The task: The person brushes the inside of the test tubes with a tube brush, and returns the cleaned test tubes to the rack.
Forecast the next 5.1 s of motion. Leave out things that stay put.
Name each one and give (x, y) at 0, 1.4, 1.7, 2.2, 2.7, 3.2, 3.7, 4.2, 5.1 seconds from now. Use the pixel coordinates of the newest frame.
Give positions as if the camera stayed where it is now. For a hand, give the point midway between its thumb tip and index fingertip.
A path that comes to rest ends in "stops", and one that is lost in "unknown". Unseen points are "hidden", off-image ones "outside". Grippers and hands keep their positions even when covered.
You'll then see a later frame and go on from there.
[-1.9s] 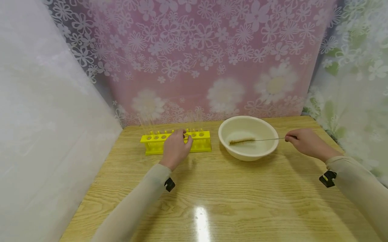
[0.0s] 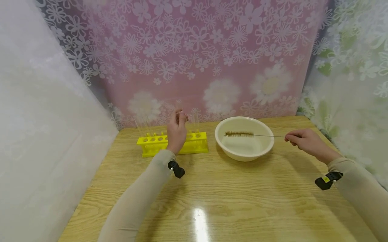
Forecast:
wire tube brush with tan bristles: (254, 135) (258, 131) (255, 133) (251, 135) (249, 139) (238, 144) (227, 146) (214, 149) (212, 150)
clear glass test tube: (179, 116) (193, 141) (195, 143) (195, 145) (193, 147) (198, 148) (200, 148) (204, 150) (203, 152)
left hand: (189, 111) (206, 140) (209, 143) (212, 144) (211, 146) (217, 150) (218, 150) (223, 151) (223, 152)
right hand: (289, 137) (296, 133) (292, 133) (287, 134) (285, 137) (273, 140) (261, 141) (243, 148) (244, 150)

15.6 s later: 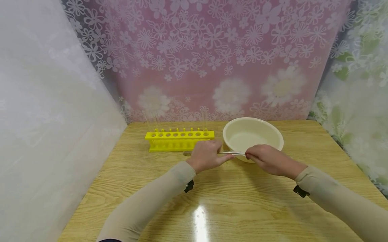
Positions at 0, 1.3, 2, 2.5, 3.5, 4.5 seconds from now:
wire tube brush with tan bristles: (218, 153) (227, 154) (247, 148) (245, 145) (215, 152) (235, 150)
clear glass test tube: (212, 153) (217, 154) (203, 151) (203, 149) (209, 153) (206, 153)
left hand: (229, 157) (236, 156) (218, 154) (217, 152) (227, 156) (224, 156)
right hand: (250, 157) (262, 158) (285, 149) (281, 146) (246, 155) (271, 152)

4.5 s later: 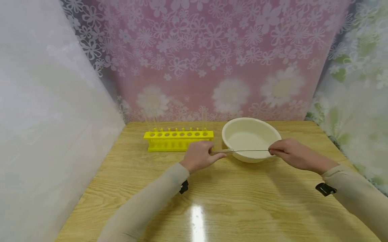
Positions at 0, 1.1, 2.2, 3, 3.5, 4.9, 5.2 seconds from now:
wire tube brush with tan bristles: (235, 151) (240, 148) (216, 155) (246, 149) (226, 152) (221, 154) (234, 151)
clear glass test tube: (206, 153) (204, 152) (210, 155) (197, 153) (207, 152) (215, 153) (204, 153)
left hand: (223, 156) (219, 154) (226, 159) (212, 155) (224, 157) (230, 157) (221, 156)
right hand: (270, 153) (277, 148) (248, 158) (283, 148) (261, 153) (255, 157) (270, 154)

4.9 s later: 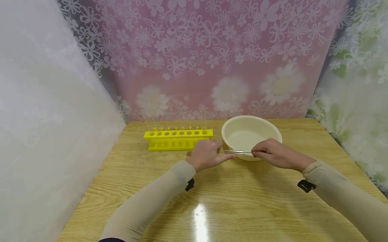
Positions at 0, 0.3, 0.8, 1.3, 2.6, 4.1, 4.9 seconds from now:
wire tube brush with tan bristles: (220, 153) (233, 149) (251, 146) (275, 141) (286, 141) stops
clear glass test tube: (214, 152) (203, 152) (203, 150) (203, 147) (214, 140) (218, 137) (214, 139)
left hand: (229, 156) (220, 155) (219, 153) (217, 150) (229, 142) stops
right hand: (254, 155) (269, 152) (290, 145) (317, 141) (327, 142) stops

